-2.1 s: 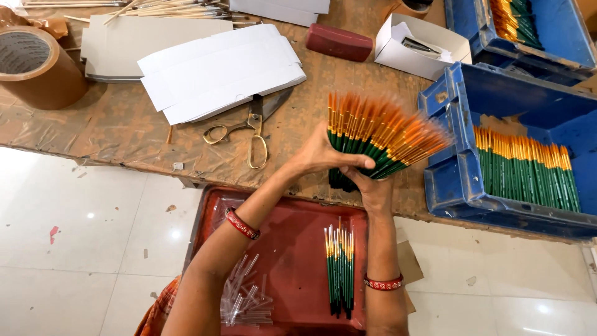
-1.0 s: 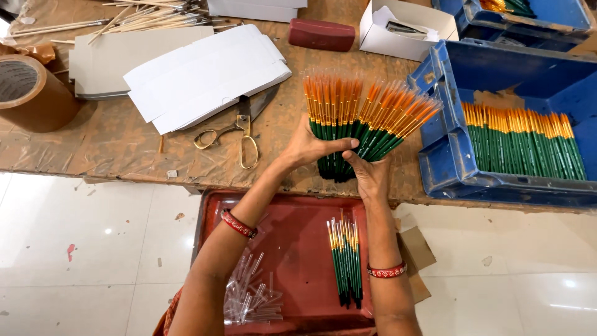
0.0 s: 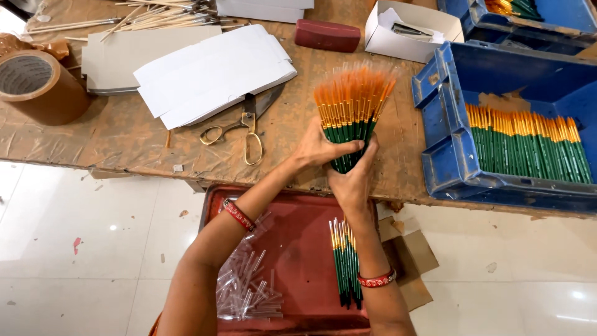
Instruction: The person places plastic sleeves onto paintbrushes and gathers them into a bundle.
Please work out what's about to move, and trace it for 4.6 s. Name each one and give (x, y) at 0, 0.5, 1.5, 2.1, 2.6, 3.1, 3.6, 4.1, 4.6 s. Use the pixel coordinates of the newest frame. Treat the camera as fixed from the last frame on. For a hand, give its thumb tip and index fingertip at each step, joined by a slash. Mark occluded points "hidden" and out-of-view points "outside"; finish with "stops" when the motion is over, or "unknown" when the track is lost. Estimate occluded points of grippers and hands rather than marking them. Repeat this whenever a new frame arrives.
bundle of sleeved green paintbrushes: (351, 118) (360, 123) (540, 276) (451, 271) (425, 261) stops
bunch of green paintbrushes with bare orange bristles: (572, 149) (572, 149) (572, 149) (572, 149) (572, 149) (572, 149) (572, 149) (572, 149) outside
left hand: (359, 146)/(358, 127) (360, 155)/(362, 133) (408, 177)/(397, 160) (341, 176)/(312, 161) (391, 162)/(376, 154) (438, 162)/(439, 152) (431, 155)/(431, 142) (428, 150)/(424, 139) (430, 148)/(428, 138)
right hand: (328, 157)/(370, 129) (333, 158)/(369, 139) (449, 289)/(459, 287) (397, 291)/(403, 292) (392, 292)/(400, 295) outside (591, 170)/outside outside (593, 149)/outside

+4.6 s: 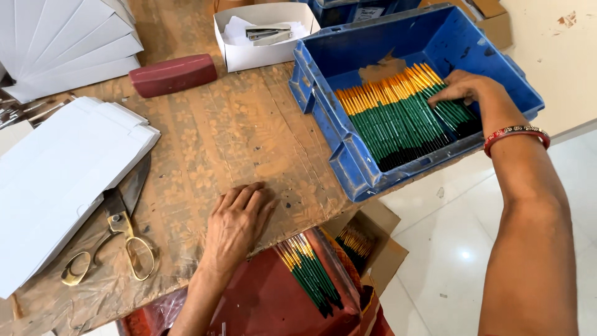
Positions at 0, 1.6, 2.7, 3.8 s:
bunch of green paintbrushes with bare orange bristles: (442, 101) hidden (295, 321) (285, 326)
left hand: (272, 205)/(267, 193) outside (266, 326)/(261, 310) (289, 322)/(286, 308)

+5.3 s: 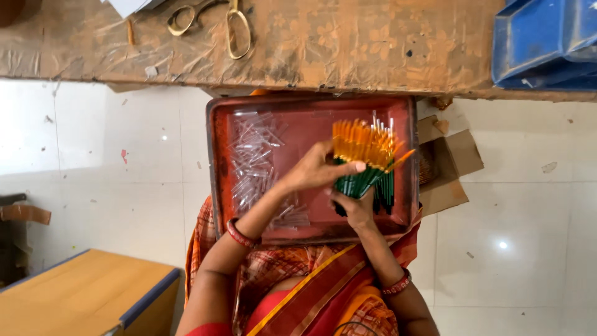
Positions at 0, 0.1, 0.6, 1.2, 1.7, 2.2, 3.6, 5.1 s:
bunch of green paintbrushes with bare orange bristles: (362, 166) (384, 162) (422, 168) (425, 173) (414, 184) (409, 195) (391, 187) (407, 193)
small bunch of clear plastic sleeves: hidden hidden hidden hidden (344, 121) (332, 110) (351, 145) (332, 107)
left hand: (353, 161)/(351, 145) (331, 139)/(331, 114) (273, 129)/(273, 130) (312, 124)/(313, 121) (342, 133)/(350, 120) (333, 120)/(348, 117) (355, 147)/(354, 151) (328, 112)/(345, 109)
right hand: (330, 189)/(337, 180) (345, 182)/(351, 175) (380, 167)/(387, 162) (383, 175)/(390, 170) (371, 188)/(380, 183) (362, 195)/(372, 189) (360, 189)/(372, 179) (358, 199)/(370, 186)

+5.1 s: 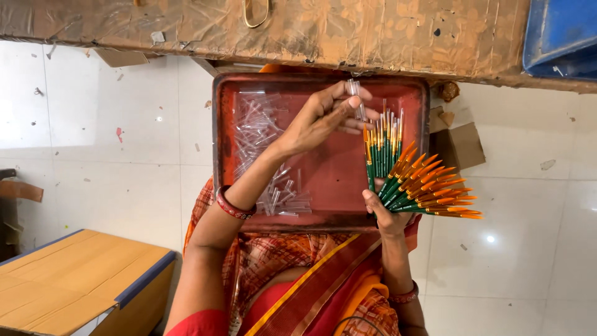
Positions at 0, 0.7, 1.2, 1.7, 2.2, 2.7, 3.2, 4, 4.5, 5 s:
bunch of green paintbrushes with bare orange bristles: (420, 189) (418, 172) (404, 183) (410, 185) (414, 187) (378, 161) (379, 170) (350, 162) (428, 150) (436, 148)
small bunch of clear plastic sleeves: (354, 95) (360, 106) (363, 113) (363, 111) (365, 118) hidden hidden hidden hidden hidden
left hand: (351, 100)/(368, 98) (353, 141)/(348, 131) (361, 125)/(370, 122) (362, 121)/(372, 116) (362, 126)/(373, 127) (317, 161)/(296, 157) (290, 148)/(279, 144) (283, 118)/(286, 115) (276, 123)/(279, 126) (292, 120)/(293, 119)
right hand: (369, 192)/(382, 180) (380, 175)/(385, 173) (366, 187)/(377, 175) (368, 187)/(376, 181) (369, 188)/(382, 178) (374, 169)/(385, 169) (355, 182)/(355, 180) (335, 187)/(334, 183) (387, 158)/(389, 152) (391, 157)/(399, 145)

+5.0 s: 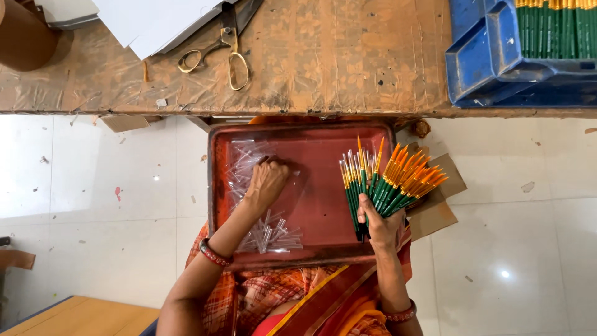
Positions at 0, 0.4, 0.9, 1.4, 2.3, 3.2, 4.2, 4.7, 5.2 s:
bunch of green paintbrushes with bare orange bristles: (399, 185) (392, 211) (383, 211) (394, 207) (389, 198) (380, 211) (395, 203) (383, 208) (380, 191)
small bunch of clear plastic sleeves: hidden (326, 150) (337, 167) (342, 166) hidden hidden hidden hidden hidden
small bunch of clear plastic sleeves: hidden hidden hidden hidden hidden (327, 159) (343, 167) (341, 177) hidden
left hand: (278, 173)/(280, 172) (324, 160)/(336, 153) (337, 176)/(342, 175) (336, 171)/(342, 165) (294, 170)/(289, 170) (325, 169)/(334, 162) (339, 177)/(345, 173) (343, 181)/(346, 185) (275, 180)/(269, 178)
right hand: (363, 196)/(369, 186) (353, 221)/(358, 211) (351, 216)/(358, 208) (358, 219)/(364, 210) (370, 207)/(381, 206) (346, 224)/(351, 214) (362, 212)/(366, 208) (349, 220)/(355, 210) (362, 199)/(375, 195)

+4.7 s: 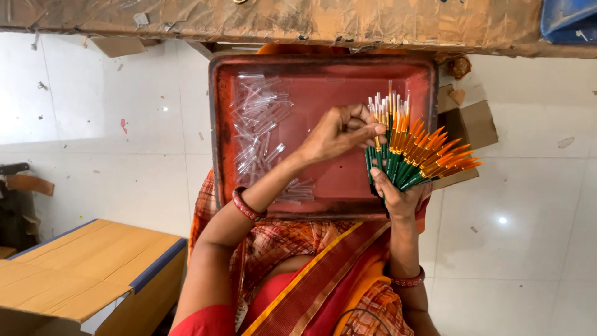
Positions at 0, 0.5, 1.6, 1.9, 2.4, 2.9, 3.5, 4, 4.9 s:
bunch of green paintbrushes with bare orange bristles: (420, 159) (419, 138) (425, 165) (423, 159) (442, 143) (423, 159) (414, 159) (443, 152) (400, 158)
small bunch of clear plastic sleeves: hidden hidden (352, 73) (368, 97) (370, 92) (371, 85) (379, 112) hidden hidden
left hand: (377, 124)/(379, 128) (291, 113)/(285, 111) (352, 81)/(366, 76) (367, 104)/(374, 100) (362, 116)/(357, 98) (366, 101)/(382, 95) (379, 127)/(384, 121) (353, 119)/(361, 94) (380, 137)/(376, 135)
right hand: (376, 169)/(385, 158) (396, 146)/(412, 142) (375, 173)/(379, 166) (377, 166)/(384, 157) (399, 151)/(402, 147) (382, 167)/(389, 158) (380, 162)/(393, 146) (404, 154)/(405, 155) (388, 160)/(397, 157)

